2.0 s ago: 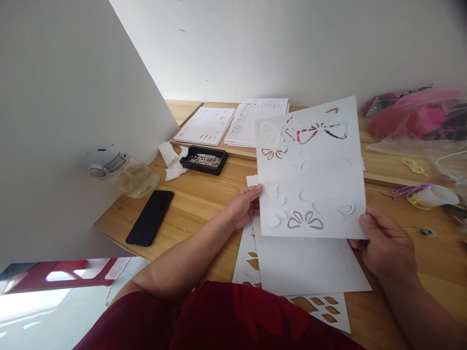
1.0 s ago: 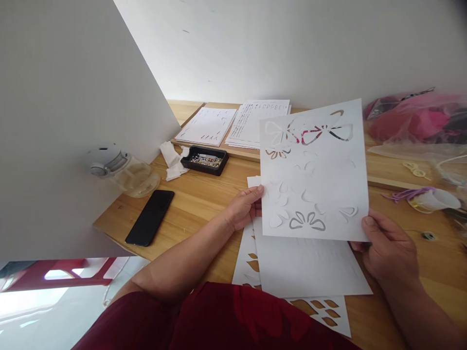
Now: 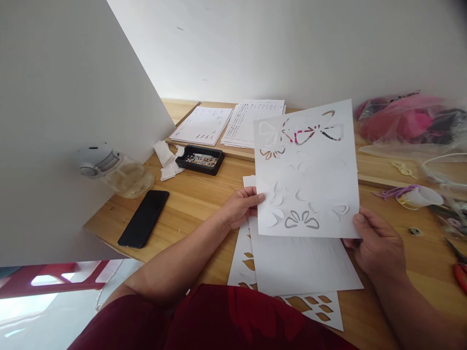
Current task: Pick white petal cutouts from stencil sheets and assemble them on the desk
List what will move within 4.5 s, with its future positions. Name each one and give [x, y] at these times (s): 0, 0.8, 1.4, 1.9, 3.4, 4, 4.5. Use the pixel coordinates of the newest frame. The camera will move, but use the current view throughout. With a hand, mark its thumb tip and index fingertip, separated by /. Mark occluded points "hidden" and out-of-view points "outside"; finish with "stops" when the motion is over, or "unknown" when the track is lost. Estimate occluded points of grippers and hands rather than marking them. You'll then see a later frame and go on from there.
white stencil sheet with butterfly cutouts: [306, 174] [307, 173] [313, 174] [337, 195] [338, 252] [336, 271] [331, 268]
left hand: [267, 196]/[264, 197] [267, 197]/[262, 192] [266, 200]/[261, 193] [273, 213]/[268, 203] [288, 258]/[295, 234] [288, 261]/[299, 248] [285, 261]/[299, 241]
right hand: [352, 215]/[350, 205] [350, 215]/[349, 204] [376, 225]/[375, 209] [409, 278]/[407, 252] [407, 339]/[404, 316] outside/[389, 335] outside/[382, 331]

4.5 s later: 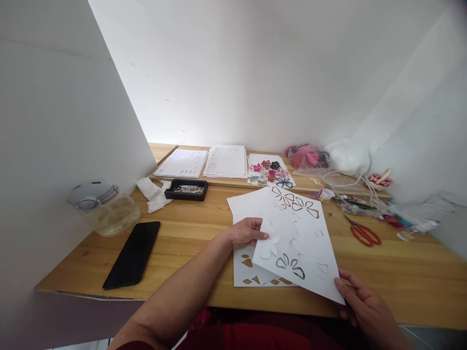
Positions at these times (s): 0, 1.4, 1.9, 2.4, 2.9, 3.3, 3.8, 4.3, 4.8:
white stencil sheet with butterfly cutouts: [296, 238] [282, 219] [280, 218] [282, 214] [280, 216] [281, 216] [282, 216] [285, 219] [284, 224]
left hand: [271, 239]/[276, 229] [271, 237]/[275, 220] [271, 235]/[274, 218] [271, 237]/[275, 220] [271, 238]/[275, 220] [272, 238]/[275, 218] [272, 239]/[276, 219] [273, 241]/[276, 225] [274, 237]/[276, 229]
right hand: [335, 275]/[331, 271] [282, 235]/[283, 237] [280, 235]/[284, 236] [276, 236]/[282, 235] [277, 236]/[282, 234] [278, 237]/[282, 236] [276, 239]/[282, 236] [279, 234]/[280, 233] [274, 231]/[278, 233]

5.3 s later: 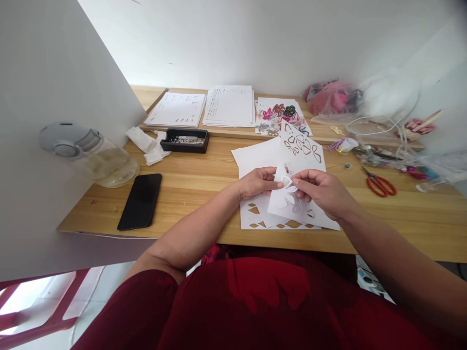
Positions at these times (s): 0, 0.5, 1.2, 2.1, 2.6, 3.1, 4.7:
white stencil sheet with butterfly cutouts: [300, 173] [300, 178] [300, 178] [300, 180] [300, 178] [300, 171] [295, 159]
white paper petal cutout: [288, 184] [288, 184] [291, 185] [289, 185] [292, 184] [342, 189] [381, 204]
left hand: [287, 186]/[290, 178] [287, 186]/[290, 178] [287, 190]/[290, 177] [287, 193]/[288, 184] [287, 191]/[290, 178] [284, 189]/[289, 169] [280, 172]/[281, 148]
right hand: [290, 180]/[292, 182] [290, 180]/[290, 182] [292, 182]/[296, 184] [288, 185]/[290, 189] [286, 178]/[291, 181] [337, 178]/[339, 184] [379, 202]/[383, 193]

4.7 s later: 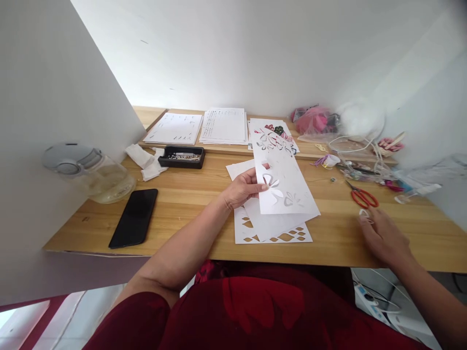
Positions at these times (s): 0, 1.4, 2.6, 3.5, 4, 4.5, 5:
white stencil sheet with butterfly cutouts: [282, 175] [269, 164] [267, 162] [270, 157] [273, 155] [273, 157] [273, 153]
left hand: [269, 187]/[269, 165] [279, 194]/[277, 184] [283, 196]/[280, 189] [283, 192]/[278, 191] stops
right hand: [361, 214]/[365, 205] [294, 196]/[293, 191] [287, 193]/[294, 194] [289, 195]/[295, 195] [292, 197]/[296, 195] [294, 196]/[295, 196] [292, 199]/[295, 195]

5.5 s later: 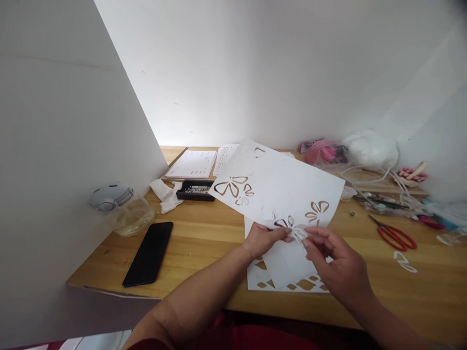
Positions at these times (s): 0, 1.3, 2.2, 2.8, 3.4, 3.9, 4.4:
white stencil sheet with butterfly cutouts: [279, 192] [268, 191] [255, 188] [262, 189] [294, 197] [320, 224] [316, 220]
white paper petal cutout: [298, 233] [295, 228] [361, 251] [381, 259] [377, 255] stops
left hand: [293, 228]/[289, 228] [291, 224]/[284, 224] [280, 217]/[273, 213] [282, 222]/[277, 217] [292, 241]/[289, 239] [296, 263]/[288, 261] [273, 210]/[280, 213]
right hand: [305, 240]/[306, 230] [295, 234]/[298, 226] [357, 255]/[358, 255] [392, 257]/[388, 255] [392, 237]/[373, 239] [377, 236]/[369, 231] [374, 239]/[369, 237]

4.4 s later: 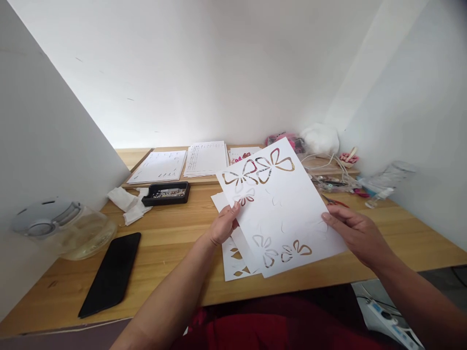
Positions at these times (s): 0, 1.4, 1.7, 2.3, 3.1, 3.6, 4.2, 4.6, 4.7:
white stencil sheet with butterfly cutouts: [279, 206] [271, 218] [274, 224] [267, 220] [262, 211] [265, 208] [266, 202] stops
left hand: [241, 203]/[249, 205] [230, 196]/[248, 203] [232, 198]/[250, 205] [232, 199]/[247, 202] [222, 193]/[239, 193] [219, 192]/[238, 189] [227, 196]/[238, 193] stops
right hand: [321, 214]/[318, 213] [306, 214]/[297, 221] [305, 209]/[292, 218] [299, 210]/[285, 214] [295, 228]/[290, 220] [297, 225]/[293, 217] [297, 220]/[296, 212] stops

